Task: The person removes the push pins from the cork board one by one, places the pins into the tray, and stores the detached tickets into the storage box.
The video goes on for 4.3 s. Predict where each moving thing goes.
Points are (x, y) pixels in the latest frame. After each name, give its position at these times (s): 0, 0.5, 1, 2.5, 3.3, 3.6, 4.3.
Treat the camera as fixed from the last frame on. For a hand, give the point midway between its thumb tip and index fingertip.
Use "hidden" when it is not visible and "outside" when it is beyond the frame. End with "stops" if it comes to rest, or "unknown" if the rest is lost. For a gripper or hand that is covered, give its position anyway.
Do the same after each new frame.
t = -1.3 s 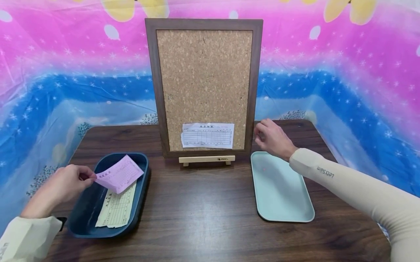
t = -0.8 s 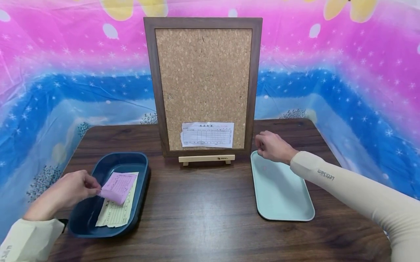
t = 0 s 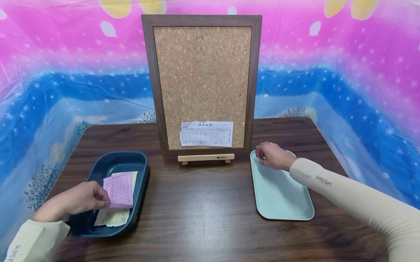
left hand: (110, 202) (112, 205) (113, 195) (134, 160) (155, 147) (160, 142) (178, 133)
right hand: (253, 157) (253, 162) (254, 164) (245, 141) (232, 133) (227, 128) (212, 124)

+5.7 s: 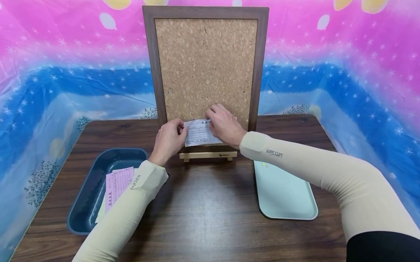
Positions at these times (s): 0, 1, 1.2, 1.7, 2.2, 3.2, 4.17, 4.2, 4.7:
white paper ticket: (207, 132) (206, 133) (206, 133) (205, 133) (205, 133) (202, 136) (162, 148) (160, 148) (131, 158)
left hand: (183, 129) (184, 129) (184, 130) (183, 127) (183, 127) (174, 129) (132, 140) (130, 140) (103, 151)
right hand: (205, 122) (206, 123) (206, 122) (205, 122) (207, 123) (210, 130) (228, 135) (228, 135) (233, 141)

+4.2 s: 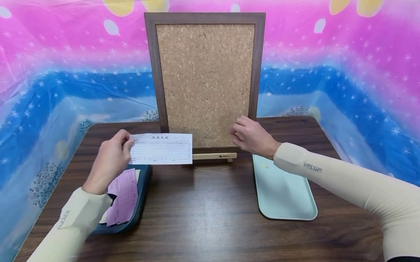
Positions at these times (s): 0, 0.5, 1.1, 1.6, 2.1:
white paper ticket: (161, 148) (133, 158) (117, 172) (114, 184) (121, 183)
white push pin: hidden hidden (253, 148) (259, 156) (266, 159)
left hand: (132, 142) (106, 151) (88, 168) (91, 184) (107, 194)
right hand: (228, 136) (233, 142) (240, 147) (251, 154) (257, 158)

